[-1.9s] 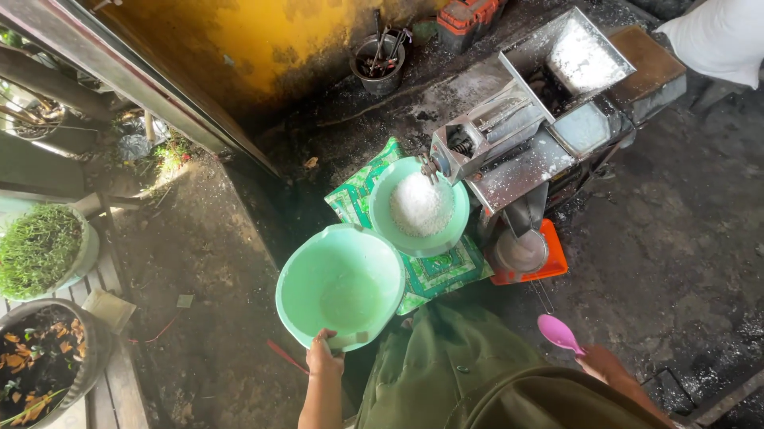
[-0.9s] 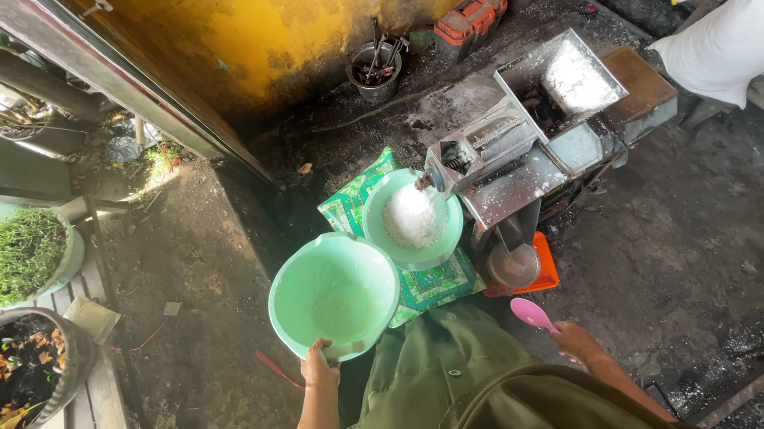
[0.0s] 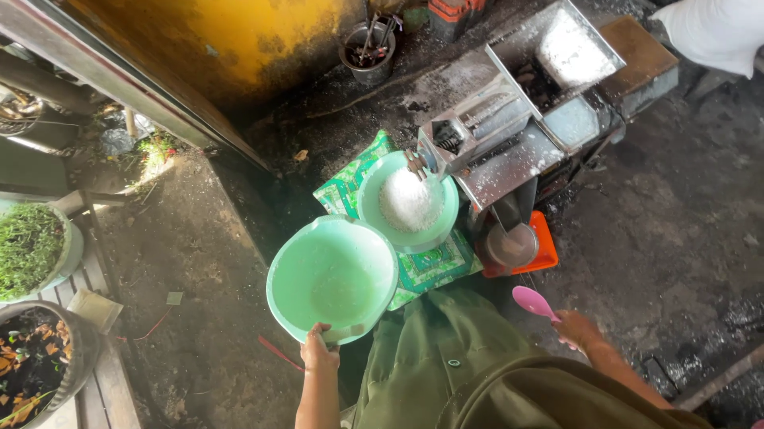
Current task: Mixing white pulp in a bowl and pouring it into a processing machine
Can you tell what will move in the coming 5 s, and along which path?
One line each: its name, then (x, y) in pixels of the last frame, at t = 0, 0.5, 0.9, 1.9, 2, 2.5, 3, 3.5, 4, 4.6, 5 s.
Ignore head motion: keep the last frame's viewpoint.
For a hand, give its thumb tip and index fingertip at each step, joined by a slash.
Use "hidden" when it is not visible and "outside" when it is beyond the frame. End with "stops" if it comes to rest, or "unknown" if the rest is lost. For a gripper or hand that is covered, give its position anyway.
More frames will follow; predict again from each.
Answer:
green plastic basin (mostly empty): (332, 280) (333, 283) (320, 295) (385, 253) (373, 245) (353, 225) (324, 279) (327, 261) (342, 261) (303, 296) (313, 303)
pink plastic scoop: (537, 305) (542, 296) (497, 216) (364, 260) (381, 255) (364, 181) (459, 247) (467, 252) (486, 262) (514, 393) (519, 418)
left hand: (326, 328)/(315, 331) (323, 331)/(309, 331) (312, 344)/(300, 342) (352, 306)/(338, 290) (347, 298)/(333, 284) (337, 286)/(318, 274) (326, 332)/(307, 330) (318, 315)/(311, 327) (337, 312)/(328, 325) (299, 344)/(289, 343) (309, 343)/(305, 339)
right hand: (554, 323)/(550, 321) (555, 316)/(551, 314) (504, 242)/(502, 233) (394, 259)/(382, 257) (398, 243)/(394, 246) (398, 205)/(392, 203) (480, 266)/(473, 261) (482, 271)/(486, 275) (496, 276)/(503, 283) (521, 410)/(524, 426) outside

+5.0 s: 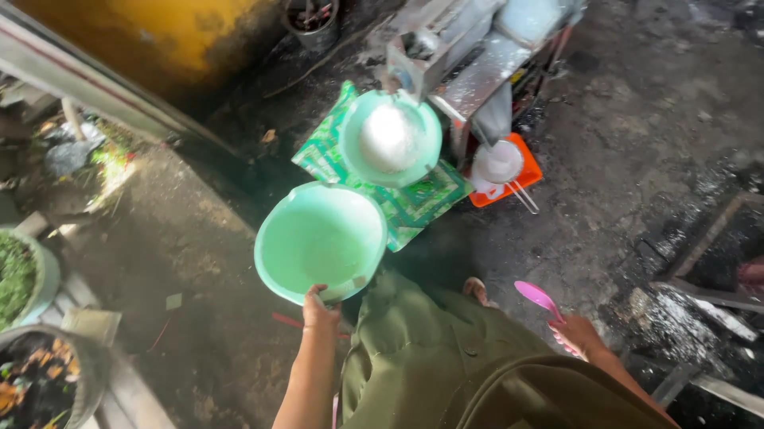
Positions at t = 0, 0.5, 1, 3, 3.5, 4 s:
green plastic basin (mostly empty): (320, 243) (353, 218) (301, 175) (413, 126) stops
green plastic basin of white pulp: (389, 138) (389, 138) (389, 138) (569, 227) (660, 238) (758, 250)
pink plastic scoop: (541, 299) (620, 322) (477, 168) hidden hidden hidden
left hand: (326, 287)/(320, 285) (361, 257)/(356, 259) (315, 215)/(299, 227) (514, 228)/(519, 225) unknown
right hand: (547, 317)/(551, 335) (615, 345)/(622, 360) (472, 189)/(470, 189) (585, 301)/(580, 291) unknown

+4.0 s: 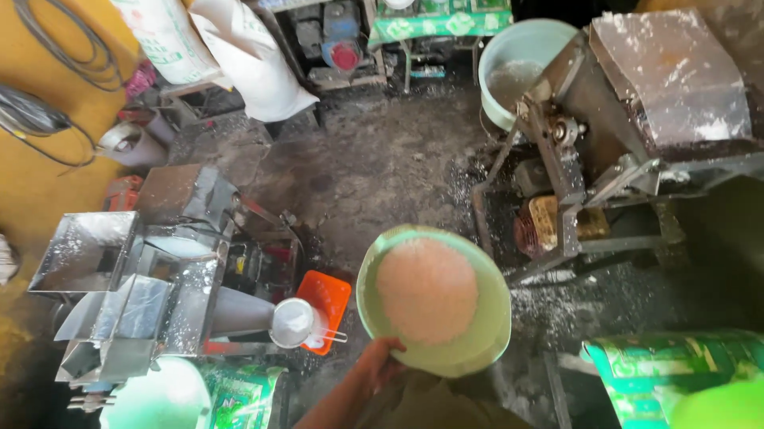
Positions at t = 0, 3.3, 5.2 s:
green plastic basin of white pulp: (433, 300) (200, 167) hidden
left hand: (402, 348)/(407, 334) (241, 200)/(233, 201) unknown

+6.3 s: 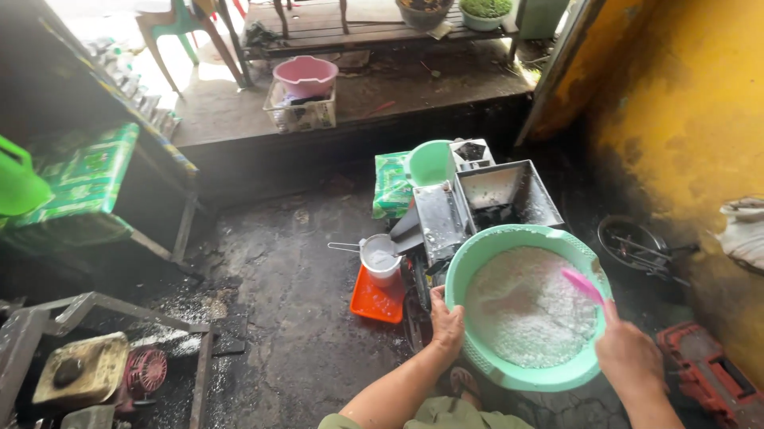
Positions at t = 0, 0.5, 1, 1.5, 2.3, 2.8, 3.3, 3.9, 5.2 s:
pink plastic scoop: (586, 288) (563, 262) (578, 304) (526, 347) (513, 201) (511, 317) (512, 362) (573, 358) (526, 314)
left hand: (457, 309)/(449, 290) (466, 312)/(447, 289) (474, 322)/(459, 287) (462, 323)/(451, 291) (466, 316)/(455, 297) (464, 306)/(452, 296) (470, 303)/(455, 292) (459, 312)/(449, 301) (461, 308)/(445, 296)
right hand: (611, 337)/(606, 305) (577, 275)/(583, 294) (595, 317)/(603, 329) (532, 355)/(532, 358) (549, 230)/(525, 203) (545, 332)/(542, 331) (522, 361)/(520, 365) (592, 350)/(598, 360) (533, 320)/(528, 317)

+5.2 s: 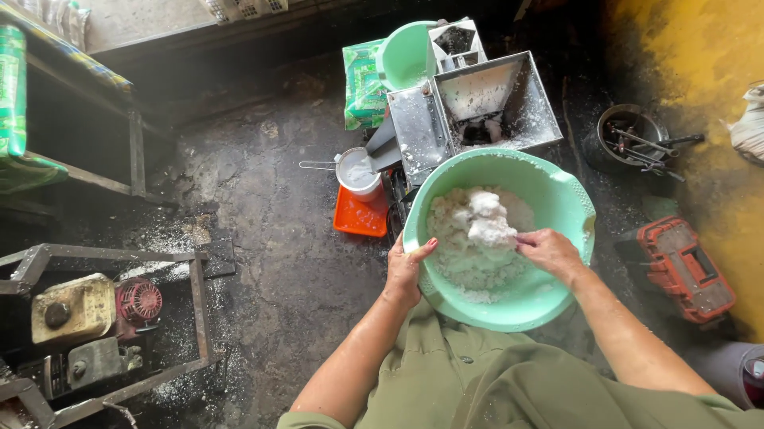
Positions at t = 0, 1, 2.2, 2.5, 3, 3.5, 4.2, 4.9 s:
pink plastic scoop: (511, 238) (500, 113) (537, 184) (501, 122) (506, 228) (512, 267) (555, 170) (532, 258)
right hand: (518, 246)/(514, 240) (546, 133)/(522, 111) (558, 193)/(551, 188) (552, 139)/(517, 114) (557, 234)/(562, 243) (517, 280)/(510, 260) (579, 187)/(571, 170) (558, 254)/(562, 259)

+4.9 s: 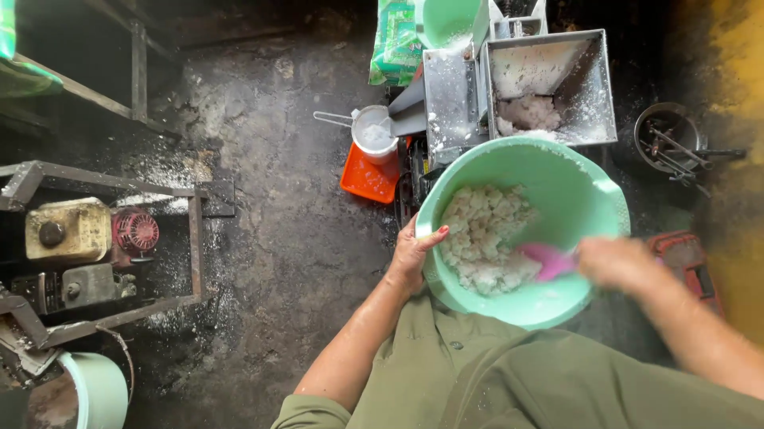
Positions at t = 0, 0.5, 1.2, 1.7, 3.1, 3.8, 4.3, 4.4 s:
green plastic basin of white pulp: (522, 232) (522, 235) (534, 231) (539, 224) (549, 217) (537, 226) (525, 237) (523, 236)
pink plastic scoop: (548, 261) (506, 249) (555, 106) (543, 93) (543, 97) (548, 88) (499, 235) (500, 193)
left hand: (448, 231)/(440, 209) (450, 219)/(439, 201) (461, 220)/(456, 200) (457, 230)/(447, 201) (469, 238)/(459, 214) (457, 242)/(448, 227) (445, 232)/(436, 220) (445, 236)/(436, 224)
right hand: (578, 263)/(579, 268) (519, 271)/(518, 251) (611, 134)/(580, 103) (571, 97)/(554, 95) (565, 85)/(567, 100) (584, 100)/(568, 92) (527, 234)/(529, 233) (526, 215)/(540, 217)

